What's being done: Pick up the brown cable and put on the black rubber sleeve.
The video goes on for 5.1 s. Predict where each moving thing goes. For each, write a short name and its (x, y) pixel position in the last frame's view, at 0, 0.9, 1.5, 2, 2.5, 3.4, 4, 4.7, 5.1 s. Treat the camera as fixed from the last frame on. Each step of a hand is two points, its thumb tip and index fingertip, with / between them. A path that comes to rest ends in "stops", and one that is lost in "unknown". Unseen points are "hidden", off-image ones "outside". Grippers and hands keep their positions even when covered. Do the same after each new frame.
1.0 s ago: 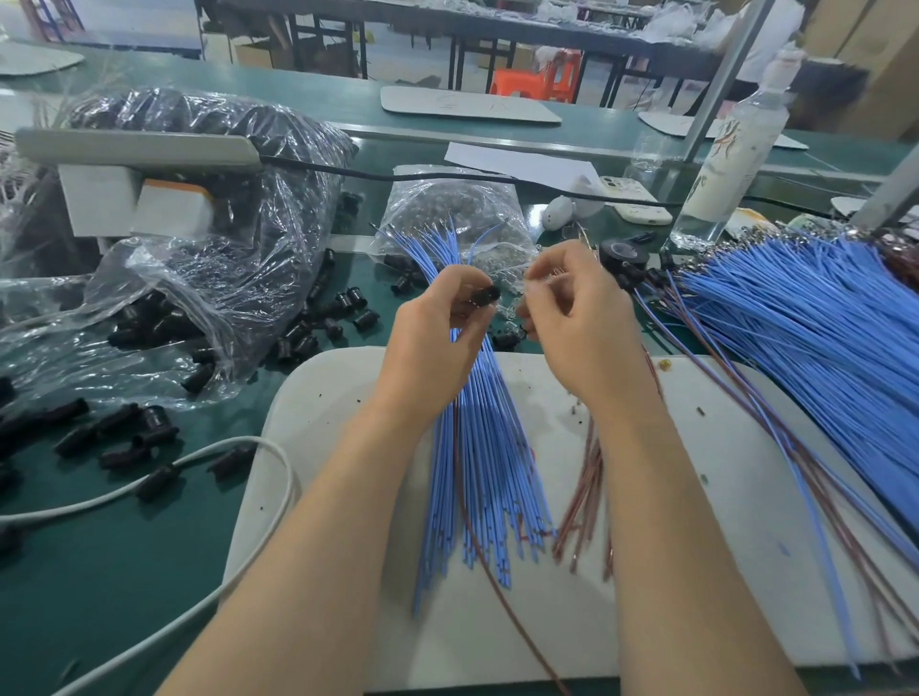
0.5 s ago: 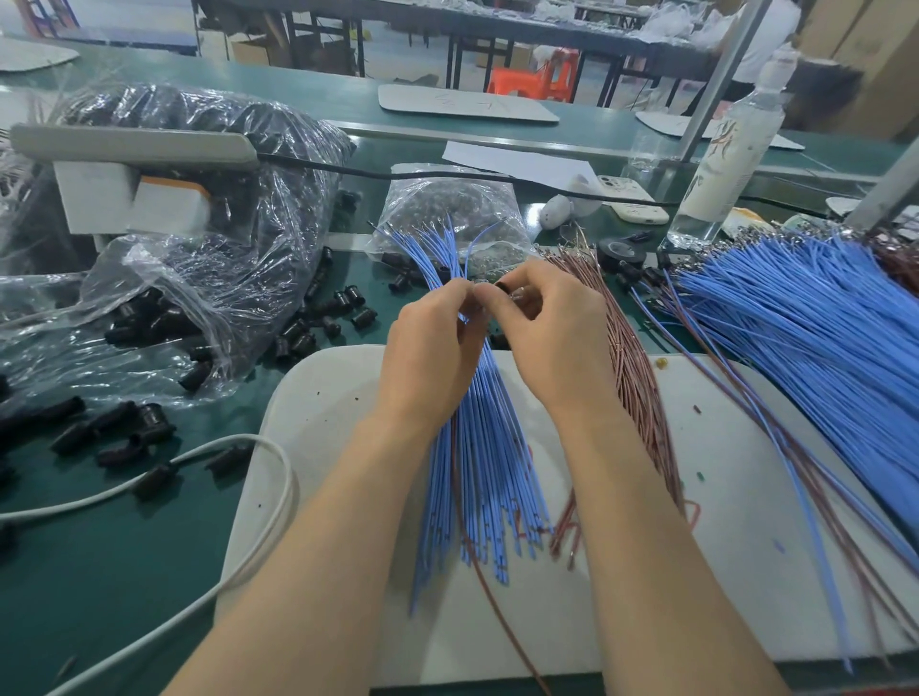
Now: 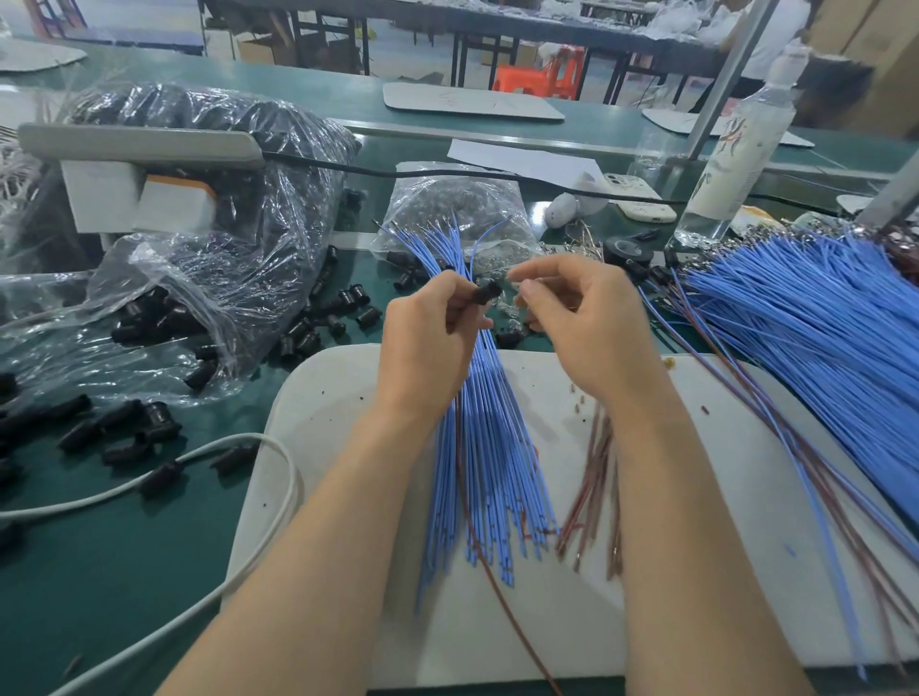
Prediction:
black rubber sleeve: (485, 293) (485, 293) (502, 320) (459, 290) (449, 279) (468, 286) (472, 292) (482, 304) (485, 303)
brown cable: (471, 534) (470, 529) (439, 540) (436, 540) (434, 531) (434, 532) (436, 537) (403, 567) (392, 585)
small metal spring: hidden hidden hidden hidden hidden (514, 276) (490, 286) (502, 298) (507, 296)
left hand: (475, 304)/(484, 303) (464, 297)/(478, 299) (507, 324)/(508, 314) (459, 298)/(459, 292) (453, 287)/(456, 281) (472, 293)/(468, 283) (468, 302)/(476, 290) (479, 309)/(492, 292) (483, 310)/(493, 297)
right hand: (520, 282)/(507, 275) (504, 283)/(501, 289) (524, 307)/(527, 311) (573, 299)/(568, 295) (528, 298)/(503, 293) (521, 269)/(522, 266) (504, 285)/(497, 277) (508, 292)/(501, 281) (518, 290)/(510, 281)

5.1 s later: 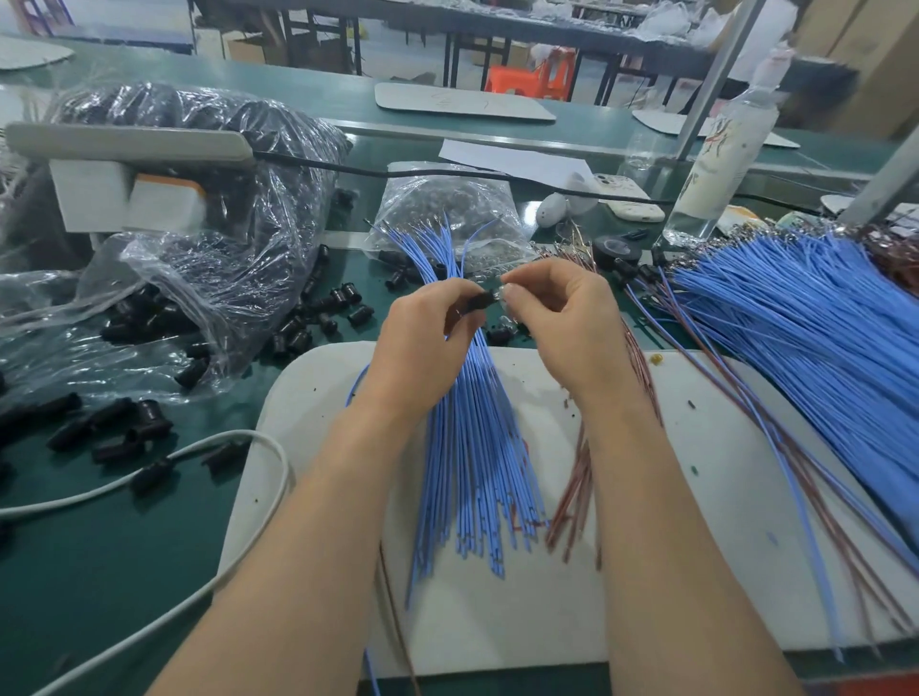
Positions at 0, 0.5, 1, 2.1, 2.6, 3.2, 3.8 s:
black rubber sleeve: (477, 301) (482, 295) (468, 301) (486, 306) (495, 323) (489, 282) (684, 176)
brown cable: (386, 581) (383, 589) (385, 600) (383, 634) (368, 670) (363, 645) (715, 333)
blue cable: (356, 385) (362, 685) (364, 682) (365, 690) (365, 684) (577, 502) (735, 365)
left hand: (475, 309)/(485, 295) (469, 306)/(473, 301) (461, 302)/(462, 305) (473, 311)/(478, 297) (494, 327)/(499, 319) (494, 288)/(494, 282) (714, 196)/(716, 196)
right hand: (509, 288)/(501, 279) (477, 300)/(481, 284) (496, 292)/(482, 274) (504, 290)/(505, 301) (511, 310)/(510, 319) (507, 262)/(494, 268) (798, 325)/(777, 343)

